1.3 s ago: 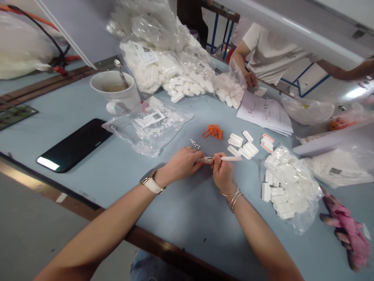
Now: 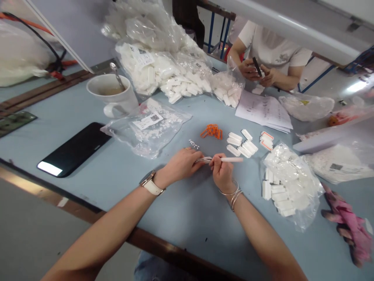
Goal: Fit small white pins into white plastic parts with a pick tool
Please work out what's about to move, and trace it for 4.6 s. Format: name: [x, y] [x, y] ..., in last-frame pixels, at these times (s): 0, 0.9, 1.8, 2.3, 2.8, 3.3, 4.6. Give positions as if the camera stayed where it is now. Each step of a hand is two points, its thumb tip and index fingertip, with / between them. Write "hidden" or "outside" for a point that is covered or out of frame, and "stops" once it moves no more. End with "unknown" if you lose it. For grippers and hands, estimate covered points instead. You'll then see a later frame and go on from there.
white-handled pick tool: [228, 159] [227, 161] [218, 161] [227, 159] stops
right hand: [216, 156]/[211, 164] [214, 158]/[208, 163] [207, 158]/[204, 161] [215, 157]/[209, 162] stops

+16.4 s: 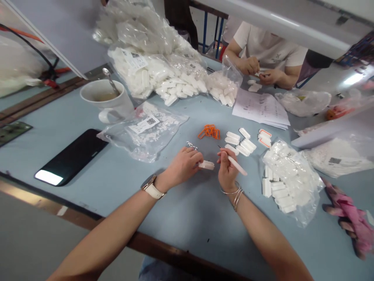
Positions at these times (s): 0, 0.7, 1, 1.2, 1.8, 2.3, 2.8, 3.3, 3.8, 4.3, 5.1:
white-handled pick tool: [234, 162] [212, 173] [209, 181] [207, 176] [233, 162] [280, 146] [273, 207] [269, 196] [247, 226] [235, 186] [244, 150]
white plastic part with orange trim: [206, 165] [202, 163] [203, 162] [211, 159] [234, 143] [265, 143] stops
white plastic part: hidden hidden hidden hidden hidden hidden hidden hidden [244, 190] [222, 188] [222, 188]
handful of white plastic parts: [277, 194] [277, 194] [277, 194] [277, 194] [277, 194] [277, 194] [272, 191] [271, 191] [260, 206] [241, 208] [241, 208]
small cluster of white plastic parts: [240, 142] [240, 142] [240, 142] [240, 142] [240, 142] [240, 142] [240, 142] [240, 142] [240, 142] [240, 142] [248, 137]
right hand: [224, 153]/[219, 152] [206, 162]/[201, 162] [202, 169]/[197, 168] [203, 167]/[200, 166] [229, 150]/[226, 150] [268, 139]/[280, 145] [263, 191]/[267, 199] [259, 190]/[263, 189] [239, 212]/[240, 214] [225, 178]/[224, 159] [237, 144]/[236, 142]

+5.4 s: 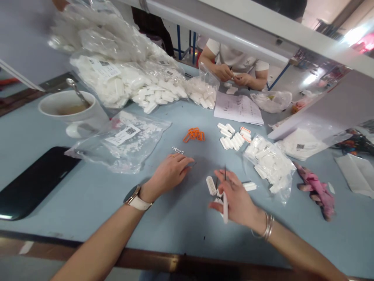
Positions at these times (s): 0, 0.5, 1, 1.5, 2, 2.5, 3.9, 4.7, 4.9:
white-handled pick tool: [226, 201] [228, 194] [242, 192] [219, 173] [209, 176] [204, 177] stops
white plastic part: [211, 185] [207, 184] [202, 176] [197, 164] [195, 163] [190, 166] [193, 161] stops
handful of white plastic parts: [230, 197] [234, 184] [239, 177] stops
left hand: [190, 168]/[194, 164] [203, 185]/[206, 182] [197, 174]/[200, 172] [195, 166]/[193, 160] [192, 168]/[194, 164] [168, 153]/[178, 146] [182, 155]/[183, 158] [185, 159]/[187, 161] [186, 160]/[187, 160]
right hand: [211, 200]/[212, 183] [220, 189]/[220, 184] [233, 183]/[236, 187] [202, 167]/[212, 170] [197, 171]/[204, 171] [194, 170]/[200, 173] [197, 166]/[199, 173] stops

